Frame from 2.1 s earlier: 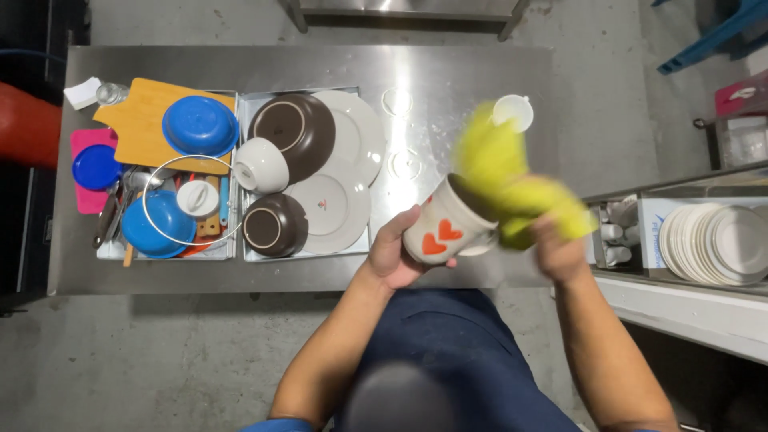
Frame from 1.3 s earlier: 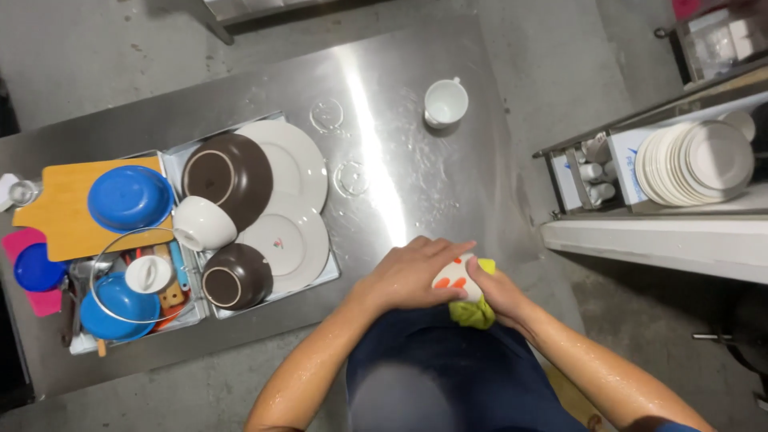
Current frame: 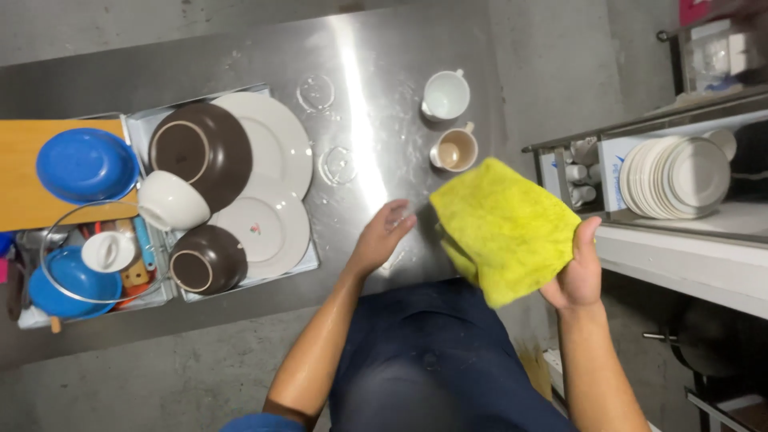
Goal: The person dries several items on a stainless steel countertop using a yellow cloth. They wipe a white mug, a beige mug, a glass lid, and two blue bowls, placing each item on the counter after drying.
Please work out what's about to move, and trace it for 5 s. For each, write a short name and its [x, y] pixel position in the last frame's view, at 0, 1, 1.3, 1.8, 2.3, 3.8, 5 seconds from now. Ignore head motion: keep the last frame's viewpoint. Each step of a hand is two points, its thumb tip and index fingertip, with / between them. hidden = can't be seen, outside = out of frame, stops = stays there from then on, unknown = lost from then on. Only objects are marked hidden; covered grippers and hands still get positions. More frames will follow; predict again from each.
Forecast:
yellow cloth: [504, 228] [390, 313] [366, 364] [335, 338] [384, 343] [293, 428] [379, 281]
left hand: [413, 222]/[405, 203] [299, 406]/[236, 305] [333, 389]/[310, 385] [340, 412]/[306, 402] [279, 349]/[276, 343] outside/[140, 421] [328, 267]/[348, 265]
right hand: [593, 218]/[532, 202] [427, 293]/[413, 270] [414, 311]/[415, 266] [423, 319]/[415, 302] [506, 328]/[519, 338] [412, 385]/[416, 377] [428, 261]/[394, 247]

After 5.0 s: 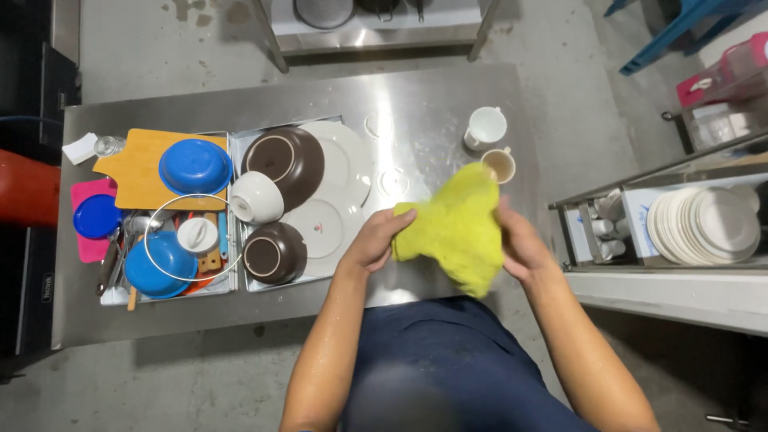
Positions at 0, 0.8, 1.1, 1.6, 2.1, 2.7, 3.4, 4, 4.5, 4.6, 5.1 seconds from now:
yellow cloth: [456, 228] [461, 214] [471, 206] [514, 269] [524, 257] [477, 267] [439, 268] [430, 241] [368, 193] [386, 172] [399, 189]
glass lid with white knob: [194, 236] [194, 236] [194, 236] [194, 236] [194, 236] [194, 236] [184, 237] [151, 235] [301, 198] [341, 213] [369, 221]
left hand: [414, 213]/[427, 220] [393, 194]/[401, 196] [419, 208]/[428, 194] [470, 257]/[470, 211] [378, 398]/[362, 392] [231, 268]/[212, 267] [212, 235]/[198, 234] [172, 228]/[160, 235] [332, 201]/[322, 200] [362, 211]/[353, 209] [349, 213]/[370, 204]
right hand: [503, 202]/[469, 200] [517, 197]/[524, 206] [556, 196]/[530, 173] [605, 250]/[502, 230] [596, 231]/[513, 219] [521, 241]/[478, 221] [485, 250]/[446, 223] [473, 220]/[435, 197] [356, 262]/[348, 205] [383, 220]/[373, 175] [418, 180]/[406, 165]

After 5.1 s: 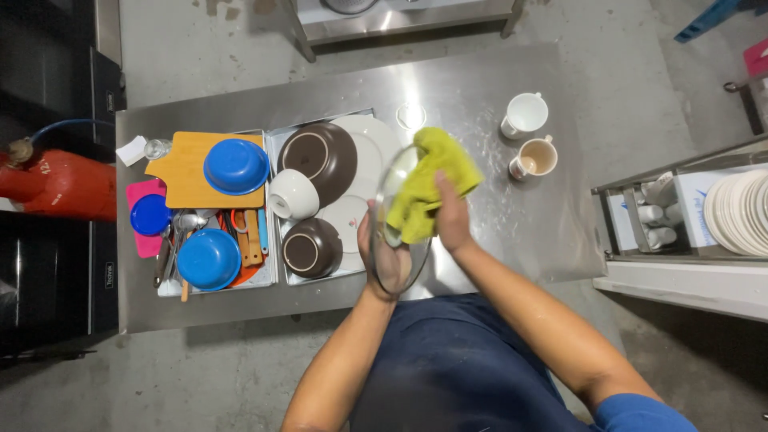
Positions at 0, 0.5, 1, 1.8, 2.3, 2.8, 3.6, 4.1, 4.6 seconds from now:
yellow cloth: [430, 182] [409, 241] [394, 214] [410, 239] [515, 157] [465, 149] [459, 182] [430, 167] [460, 181]
glass lid with white knob: [402, 220] [376, 191] [433, 199] [401, 202] [448, 183] [437, 201] [412, 175] [429, 206] [406, 190]
left hand: [380, 210]/[401, 200] [383, 203]/[402, 181] [387, 221]/[412, 191] [388, 211]/[418, 199] [412, 224]/[395, 202] [385, 209]/[405, 227] [345, 176]/[374, 197] [381, 189]/[402, 192] [333, 195]/[363, 213]
right hand: [450, 173]/[436, 157] [402, 295]/[368, 249] [377, 282]/[346, 227] [422, 303]/[379, 264] [545, 145]/[523, 137] [467, 148]/[458, 133] [447, 237]/[450, 193] [411, 234]/[395, 183] [452, 222]/[455, 186]

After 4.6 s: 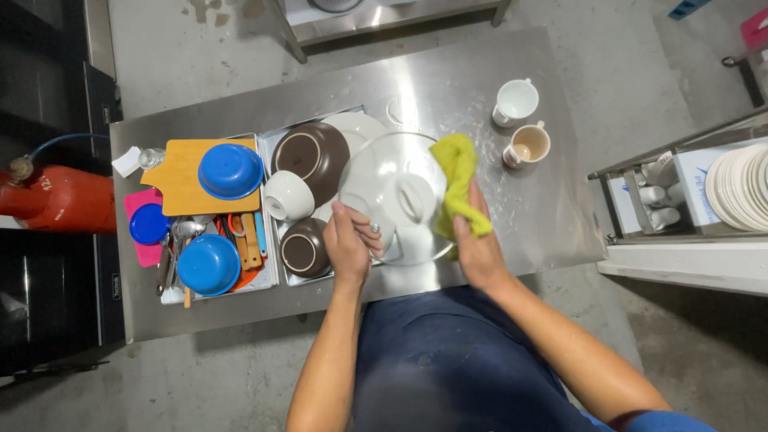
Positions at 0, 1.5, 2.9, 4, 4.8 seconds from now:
yellow cloth: [458, 186] [389, 222] [521, 188] [648, 280] [553, 240]
glass lid with white knob: [404, 198] [369, 236] [495, 218] [457, 95] [453, 99]
left hand: [332, 207]/[363, 223] [357, 234]/[375, 212] [456, 228]/[457, 233] [431, 112]/[439, 122] [383, 208]/[388, 223]
right hand: [452, 227]/[454, 191] [410, 285]/[390, 235] [528, 191]/[532, 195] [686, 273]/[658, 265] [587, 224]/[553, 213]

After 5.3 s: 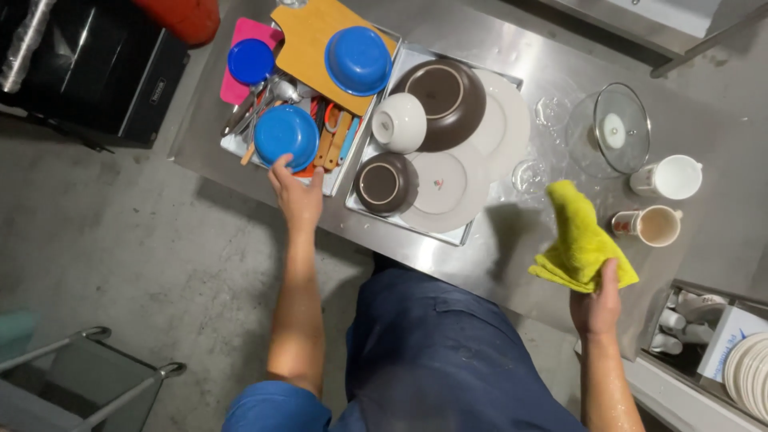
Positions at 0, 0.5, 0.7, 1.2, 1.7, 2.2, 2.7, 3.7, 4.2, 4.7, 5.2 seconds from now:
yellow cloth: [581, 244] [600, 290] [618, 312] [577, 289] [497, 185] [579, 211] [521, 241] [630, 228] [595, 263] [641, 265] [577, 229]
light blue plastic bowl: [286, 138] [289, 134] [290, 128] [283, 124] [453, 200] [515, 217] [532, 214] [533, 219] [529, 211] [557, 253] [545, 215]
left hand: [320, 170]/[290, 155] [312, 164]/[275, 100] [313, 160]/[279, 97] [305, 142]/[254, 96] [423, 176]/[460, 172] [495, 189]/[533, 186] [500, 187]/[534, 196] [519, 175]/[550, 196] [511, 184]/[564, 213] [534, 209]/[528, 235] [521, 189]/[561, 202]
right hand: [613, 259]/[596, 230] [708, 328]/[658, 276] [719, 365]/[667, 294] [644, 302]/[616, 257] [524, 223]/[506, 193] [524, 233]/[540, 200] [504, 258]/[518, 234] [582, 264]/[582, 218] [590, 287]/[593, 264] [673, 246]/[649, 234] [532, 271]/[555, 233]

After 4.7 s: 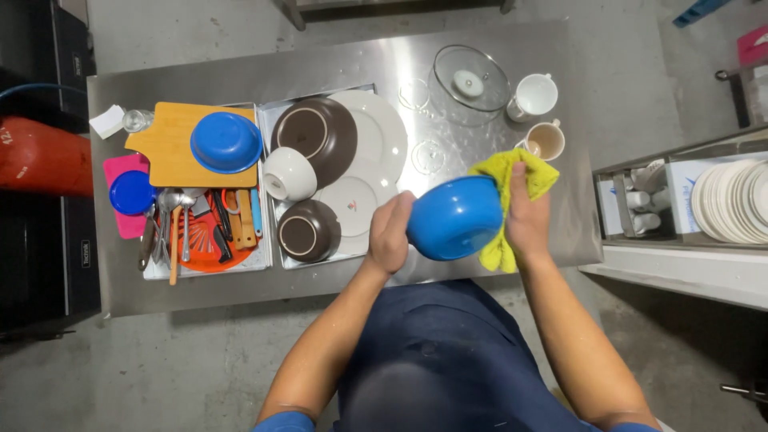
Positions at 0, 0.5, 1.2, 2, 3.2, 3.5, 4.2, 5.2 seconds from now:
yellow cloth: [514, 192] [431, 200] [441, 179] [494, 180] [451, 187] [513, 183] [540, 159] [447, 178]
light blue plastic bowl: [455, 217] [425, 193] [419, 208] [432, 199] [439, 164] [447, 169] [469, 142] [420, 201]
left hand: [403, 197]/[417, 218] [377, 189]/[423, 178] [375, 191]/[413, 169] [385, 170]/[418, 166] [374, 154]/[425, 146] [386, 151]/[425, 138] [456, 210]/[491, 206] [388, 209]/[399, 156]
right hand: [523, 165]/[506, 162] [416, 254]/[418, 212] [443, 181]/[436, 158] [501, 186]/[488, 159] [432, 228]/[434, 197] [504, 192]/[506, 165] [552, 142]/[517, 132] [449, 223]/[426, 177]

